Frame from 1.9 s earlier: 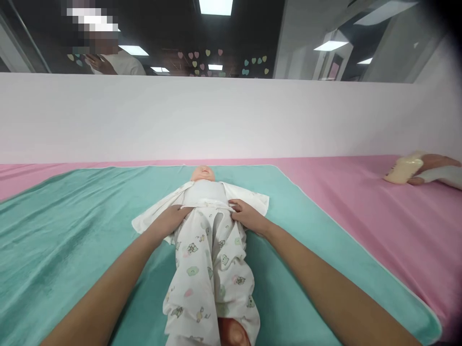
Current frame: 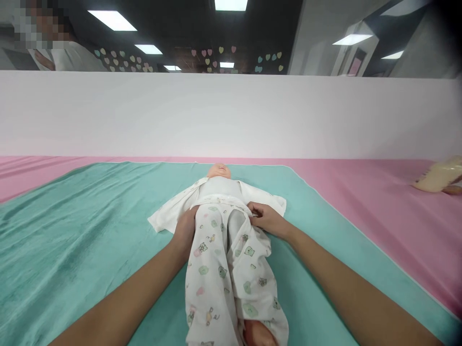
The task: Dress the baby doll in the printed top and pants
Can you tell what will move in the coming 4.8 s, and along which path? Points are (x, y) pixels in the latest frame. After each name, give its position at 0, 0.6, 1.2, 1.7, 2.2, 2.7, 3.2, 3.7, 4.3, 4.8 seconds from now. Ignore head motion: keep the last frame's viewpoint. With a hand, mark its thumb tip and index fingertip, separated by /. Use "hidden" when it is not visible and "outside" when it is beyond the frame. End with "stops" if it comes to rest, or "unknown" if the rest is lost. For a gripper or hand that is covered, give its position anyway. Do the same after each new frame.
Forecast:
white printed baby pants: (225, 264) (229, 262) (228, 262) (229, 264) (226, 260) (224, 241) (224, 239) (223, 241) (227, 237) (224, 237)
left hand: (205, 208)/(209, 210) (210, 205)/(215, 210) (214, 206)/(219, 205) (204, 206)/(203, 199) (207, 197)/(204, 204) (205, 192)/(203, 201) (201, 197)/(195, 206) unknown
right hand: (248, 219)/(252, 219) (249, 213)/(249, 210) (247, 218)/(239, 201) (249, 216)/(239, 209) (246, 206)/(236, 200) (243, 196)/(241, 199) (246, 195)/(249, 204) (244, 203)/(242, 204) (248, 208)/(238, 199) (242, 203)/(234, 200)

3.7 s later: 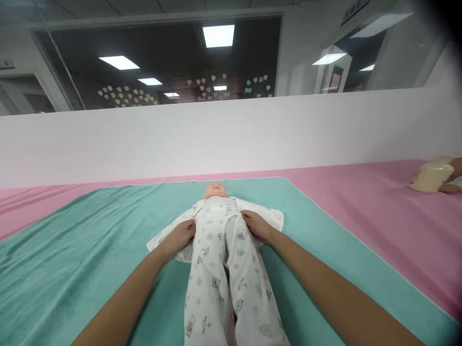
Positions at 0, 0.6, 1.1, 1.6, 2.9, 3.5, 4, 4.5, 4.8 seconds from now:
white printed baby pants: (222, 261) (224, 257) (221, 258) (221, 261) (220, 262) (213, 267) stops
right hand: (241, 219)/(239, 221) (244, 225)/(233, 217) (237, 221)/(230, 218) (235, 219)/(229, 216) (234, 213)/(225, 215) (231, 216)/(222, 220) (234, 225)/(232, 227) (237, 212)/(235, 214) (228, 213)/(232, 214)

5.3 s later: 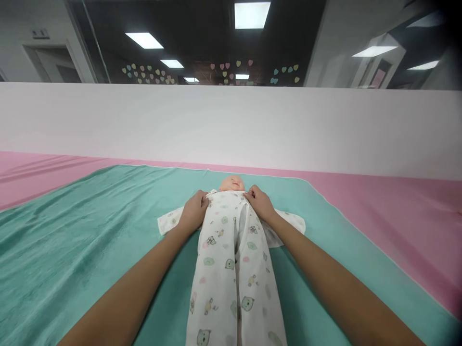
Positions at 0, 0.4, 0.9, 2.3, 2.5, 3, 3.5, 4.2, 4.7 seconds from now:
white printed baby pants: (232, 256) (231, 263) (229, 274) (232, 296) (229, 303) (229, 310) (229, 280) (224, 299) (228, 285)
left hand: (208, 199)/(208, 203) (208, 205)/(214, 202) (210, 201)/(215, 198) outside outside outside outside outside (156, 329)/(174, 314)
right hand: (246, 194)/(250, 198) (246, 197)/(244, 197) (221, 195)/(227, 195) outside outside outside outside outside (274, 262)/(262, 260)

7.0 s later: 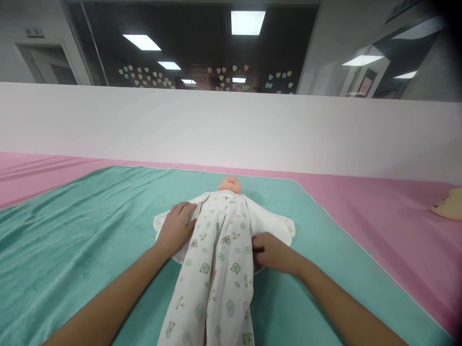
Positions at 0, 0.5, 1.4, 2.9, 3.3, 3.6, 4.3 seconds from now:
white printed baby top: (199, 203) (223, 220) (222, 217) (224, 222) (224, 222) (223, 226) (225, 225)
left hand: (194, 218)/(198, 207) (196, 198)/(190, 204) (214, 211)/(218, 199) (153, 211)/(153, 200) (213, 190)/(215, 192) (218, 193)/(218, 197) (224, 189)/(225, 190)

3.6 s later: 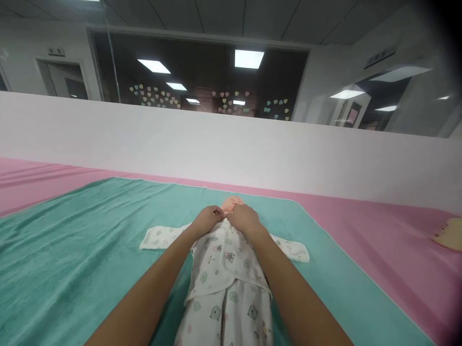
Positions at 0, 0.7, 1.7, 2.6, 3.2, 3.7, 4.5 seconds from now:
left hand: (225, 216)/(225, 220) (232, 212)/(232, 213) (230, 214)/(230, 211) (232, 218)/(234, 214) (229, 219)/(234, 217) (227, 218)/(237, 216) (223, 221)/(234, 218)
right hand: (232, 214)/(234, 216) (238, 212)/(236, 215) (234, 217)/(230, 220) (235, 219)/(234, 214) (236, 218)/(236, 217) (241, 217)/(239, 220) (235, 223)/(237, 222)

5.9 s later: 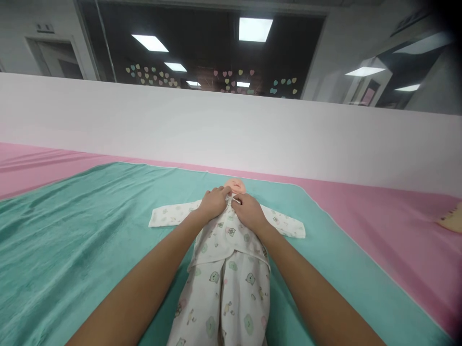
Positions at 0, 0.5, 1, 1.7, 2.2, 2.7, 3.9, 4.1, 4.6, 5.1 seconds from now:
left hand: (224, 199)/(231, 197) (221, 200)/(229, 199) (220, 197)/(226, 201) (233, 205)/(234, 204) (233, 204)/(232, 203) (233, 202)/(231, 202) (231, 203)/(229, 202) (232, 202)/(228, 201) (234, 202)/(231, 201) (230, 206)/(230, 201)

